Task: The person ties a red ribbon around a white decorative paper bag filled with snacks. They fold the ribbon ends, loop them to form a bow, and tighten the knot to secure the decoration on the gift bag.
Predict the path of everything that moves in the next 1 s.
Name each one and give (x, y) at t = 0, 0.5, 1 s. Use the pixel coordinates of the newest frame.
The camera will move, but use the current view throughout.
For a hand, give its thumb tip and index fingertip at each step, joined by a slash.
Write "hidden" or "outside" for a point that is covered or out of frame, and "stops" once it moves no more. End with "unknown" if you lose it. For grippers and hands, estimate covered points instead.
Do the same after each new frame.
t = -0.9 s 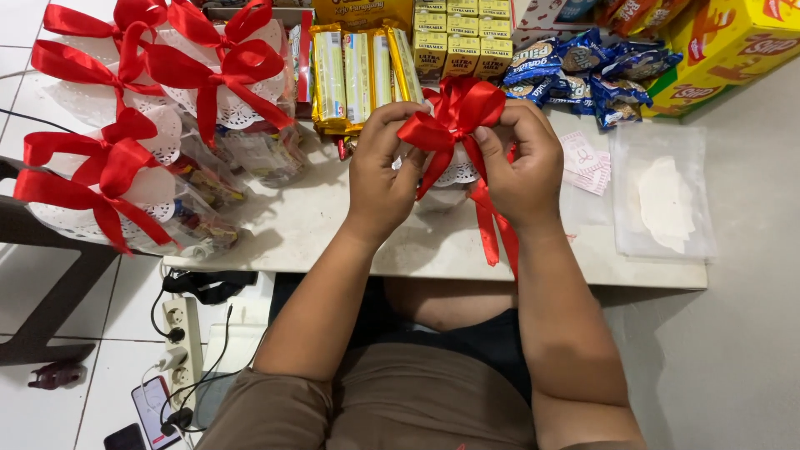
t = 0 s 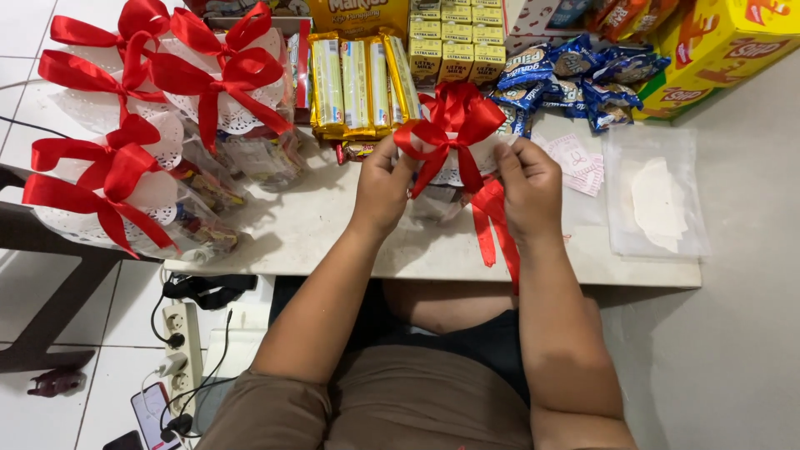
left hand: (421, 133)/(427, 157) (425, 149)/(427, 168) (416, 153)/(422, 173)

